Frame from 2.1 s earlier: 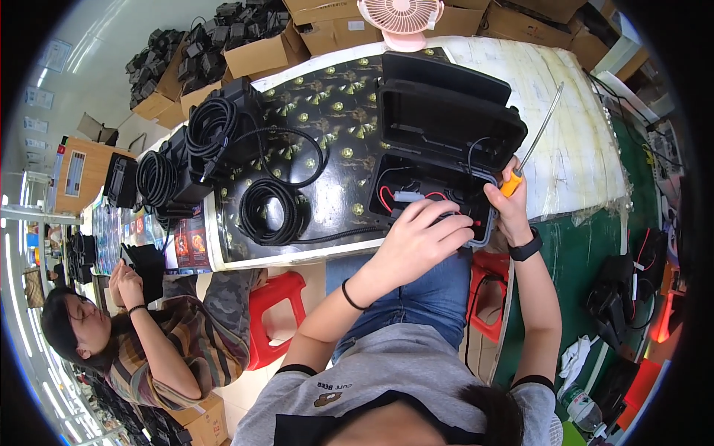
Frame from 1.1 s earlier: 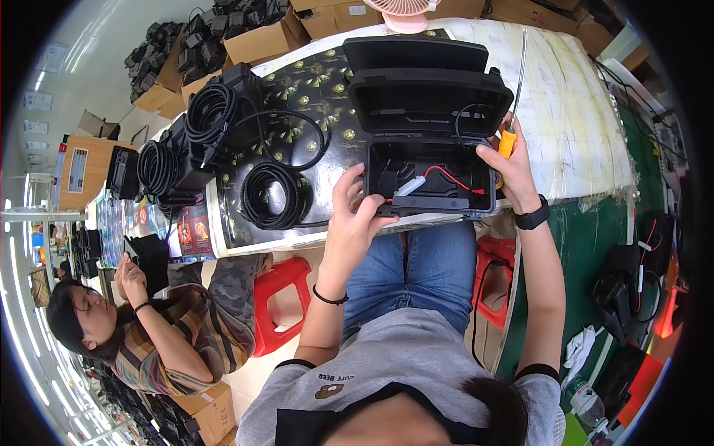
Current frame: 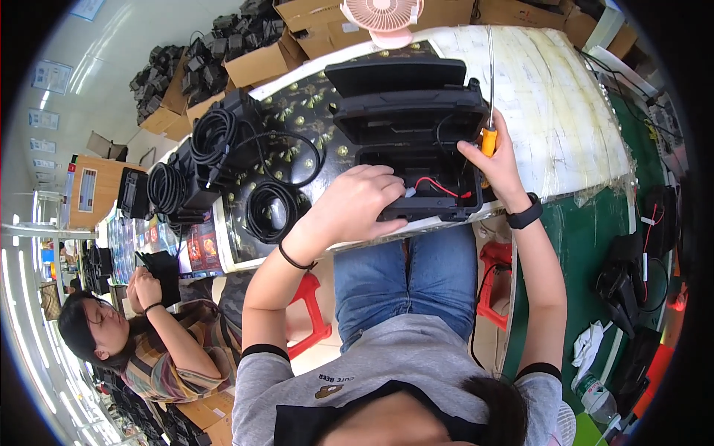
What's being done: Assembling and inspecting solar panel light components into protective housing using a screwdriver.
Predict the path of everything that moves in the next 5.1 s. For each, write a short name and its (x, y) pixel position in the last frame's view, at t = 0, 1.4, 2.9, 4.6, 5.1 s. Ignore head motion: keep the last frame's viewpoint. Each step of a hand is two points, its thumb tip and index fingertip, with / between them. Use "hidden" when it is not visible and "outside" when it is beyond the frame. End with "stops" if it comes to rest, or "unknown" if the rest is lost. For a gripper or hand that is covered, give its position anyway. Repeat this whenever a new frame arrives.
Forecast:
red wire with white connector: (411, 191) (401, 202) stops
left hand: (400, 220)/(396, 189) (400, 234)/(376, 206) (397, 229)/(378, 204) (385, 188)/(384, 189) (380, 189)/(379, 191)

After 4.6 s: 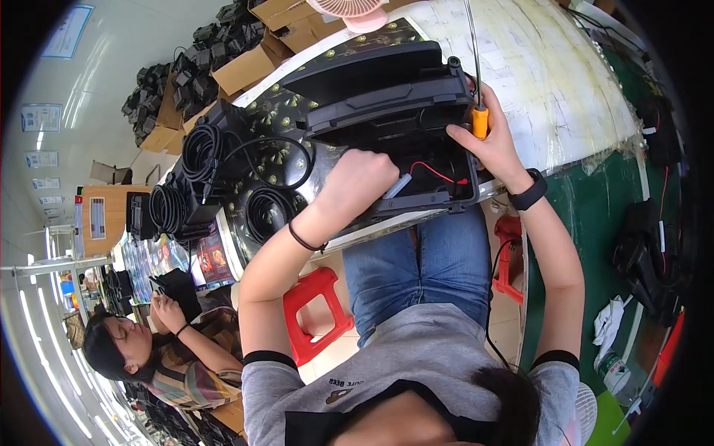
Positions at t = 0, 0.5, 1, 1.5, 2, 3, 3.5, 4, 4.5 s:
black housing with solar panel lid: (396, 139) (395, 139) (395, 140) (394, 135) (397, 135) (407, 141) (405, 137) (402, 136) (391, 154)
red wire with white connector: (398, 185) (398, 185) (397, 186) (399, 183) (397, 185) (398, 190) (399, 185) (399, 186) (396, 204)
left hand: (378, 178)/(377, 179) (374, 180)/(373, 181) (371, 176)/(370, 180) (380, 174)/(381, 171) (202, 127)/(185, 123) (394, 225)/(379, 199) (390, 216)/(374, 184) (321, 135)/(290, 100) (397, 240)/(332, 144)
right hand: (449, 129)/(458, 77) (448, 128)/(457, 78) (449, 128)/(458, 77) (448, 127)/(459, 75) (452, 129)/(463, 80) (454, 132)/(464, 83) (452, 125)/(463, 88) (451, 125)/(461, 89) (450, 139)/(457, 94)

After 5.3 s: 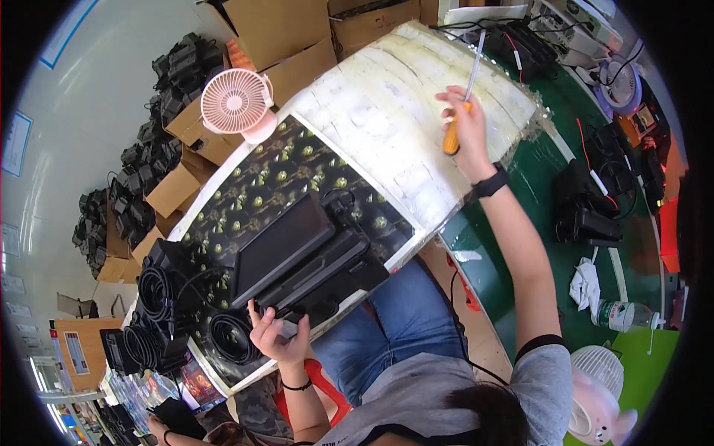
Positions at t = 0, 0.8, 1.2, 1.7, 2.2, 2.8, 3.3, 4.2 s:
orange-handled screwdriver: (465, 103) (524, 68) (535, 63) (472, 73) (352, 167) (570, 69) (550, 70) (482, 80)
black hinged housing with red wire: (524, 50) (519, 46) (538, 50) (449, 76) (326, 131) (337, 137) stops
black housing with looped cable: (612, 156) (612, 156) (612, 156) (612, 156) (612, 156) (612, 156) (601, 131) (437, 107)
left hand: (306, 313)/(278, 322) (306, 325)/(287, 335) (310, 319)/(293, 327) (309, 314)/(296, 322) (315, 306)/(301, 315) (307, 309)/(292, 317) (308, 312)/(291, 319) (306, 295)/(287, 299)
right hand: (451, 93)/(447, 87) (519, 75)/(528, 57) (529, 71)/(540, 67) (452, 88)/(469, 79) (352, 178)/(354, 153) (553, 57)/(556, 66) (548, 123)/(554, 118) (467, 82)/(471, 77)

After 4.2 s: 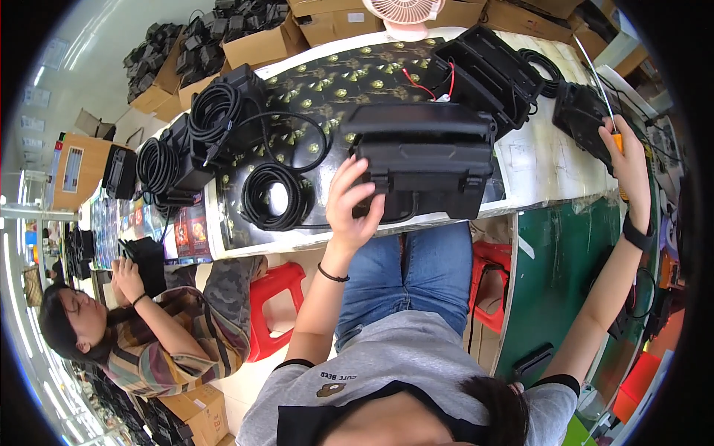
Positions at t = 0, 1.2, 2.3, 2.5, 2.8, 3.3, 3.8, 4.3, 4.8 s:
orange-handled screwdriver: (615, 130) (507, 161) (462, 168) (460, 166) (453, 165) (469, 198) (483, 213) (486, 215) (462, 153)
black housing with solar panel lid: (422, 159) (413, 163) (386, 170) (381, 169) (374, 181) (381, 204) (386, 214) (384, 212) (375, 184)
left hand: (383, 192)/(371, 182) (375, 204)/(369, 176) (384, 200)/(365, 137) (387, 219)/(365, 145) (392, 249)/(366, 159) (373, 240)/(339, 203) (380, 255)/(344, 233) (374, 253)/(344, 243) (354, 198)/(342, 192)
right hand: (605, 123)/(608, 123) (483, 155)/(479, 145) (443, 186)/(445, 162) (437, 189)/(434, 151) (434, 190)/(428, 146) (442, 231)/(445, 192) (451, 251)/(461, 216) (449, 247)/(458, 211) (438, 179)/(428, 129)

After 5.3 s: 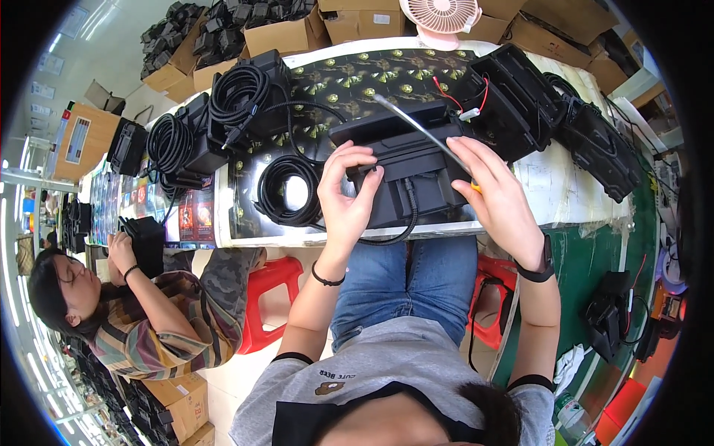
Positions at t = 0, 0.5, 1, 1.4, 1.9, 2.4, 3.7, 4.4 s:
orange-handled screwdriver: (463, 167) (449, 181) (465, 157) (475, 140) (472, 200) (451, 196) (439, 198) (438, 209)
black housing with solar panel lid: (404, 165) (406, 165) (402, 160) (388, 141) (390, 139) (392, 135) (376, 138) (379, 140)
left hand: (379, 173)/(371, 158) (398, 220)/(382, 175) (390, 206)/(369, 164) (393, 189)/(388, 140) (389, 148)/(379, 96) (367, 138)/(362, 104) (358, 171)/(332, 142) (361, 171)/(332, 144)
right hand: (461, 184)/(455, 143) (464, 190)/(454, 150) (472, 168)/(467, 136) (499, 189)/(494, 141) (512, 239)/(489, 201) (487, 242)/(470, 196) (459, 234)/(445, 195) (463, 247)/(449, 204)

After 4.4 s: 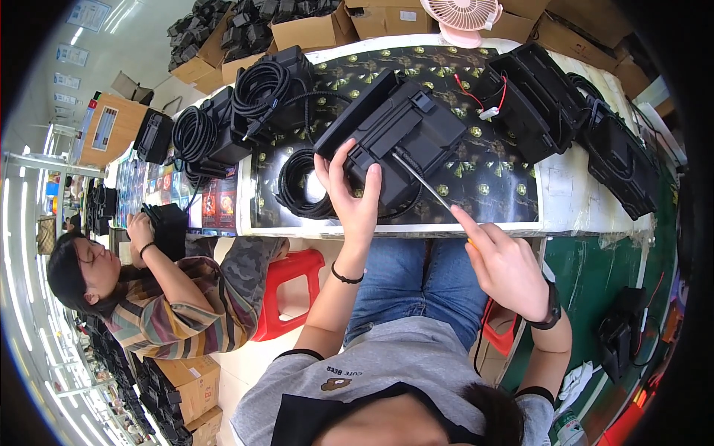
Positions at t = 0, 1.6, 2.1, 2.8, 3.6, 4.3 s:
orange-handled screwdriver: (450, 209) (532, 172) (550, 175) (545, 176) (543, 175) (535, 180)
black housing with solar panel lid: (394, 137) (440, 201) (463, 184) (451, 185) (454, 205) (387, 82)
coiled black corrugated cable: (307, 183) (307, 183) (307, 183) (324, 227) (439, 222) (382, 74)
left hand: (376, 168)/(348, 141) (411, 245)/(423, 264) (392, 247)/(384, 218) (338, 250)/(335, 256) (400, 268)/(396, 233) (399, 139)/(348, 92)
right hand: (474, 249)/(460, 204) (505, 179)/(518, 170) (518, 182)/(542, 175) (516, 181)/(536, 177) (512, 177)/(527, 177) (509, 177)/(524, 183)

